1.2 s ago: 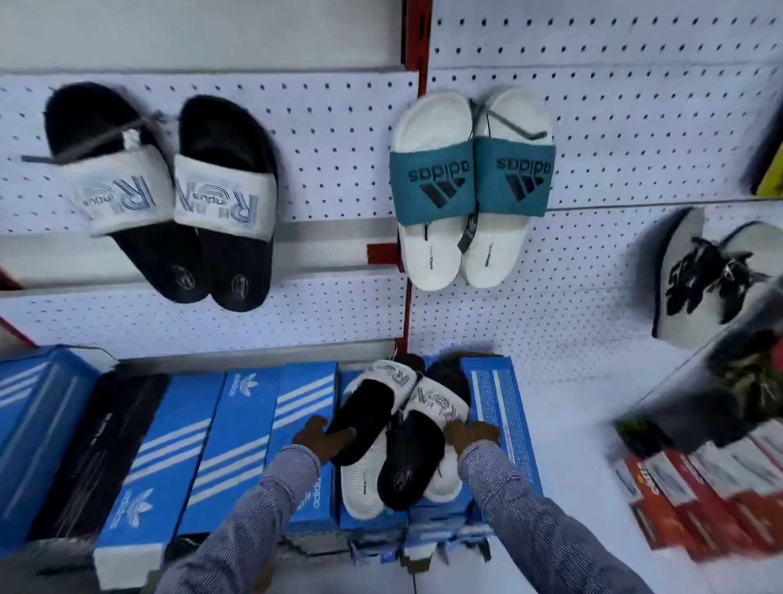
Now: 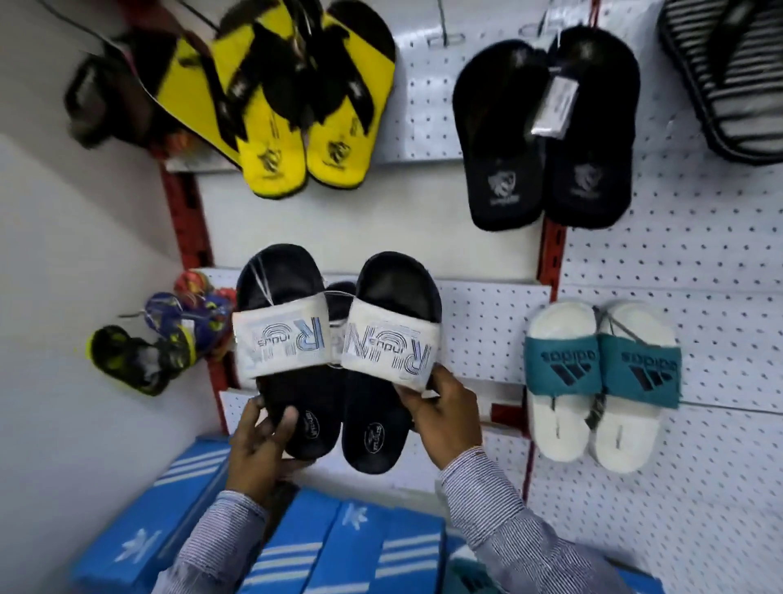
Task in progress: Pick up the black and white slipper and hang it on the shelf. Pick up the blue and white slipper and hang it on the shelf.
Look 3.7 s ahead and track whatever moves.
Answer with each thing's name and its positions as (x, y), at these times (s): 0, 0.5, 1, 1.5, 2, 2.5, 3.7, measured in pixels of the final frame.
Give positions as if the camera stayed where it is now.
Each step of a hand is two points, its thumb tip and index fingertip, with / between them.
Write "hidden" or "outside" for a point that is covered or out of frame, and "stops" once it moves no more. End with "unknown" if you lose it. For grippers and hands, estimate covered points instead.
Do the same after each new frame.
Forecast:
black and white slipper pair: (339, 355) (358, 369) stops
teal-blue and white Adidas slipper pair: (475, 576) (475, 576) (475, 576) outside outside (571, 476) (749, 412)
left hand: (294, 412)/(287, 396) (309, 408)/(313, 404) (413, 522)/(401, 462) outside outside (511, 540)/(482, 504) (609, 400)/(544, 356)
right hand: (395, 386)/(405, 369) (401, 378)/(413, 374) (474, 513)/(479, 450) outside outside (616, 552)/(611, 497) (663, 404)/(703, 368)

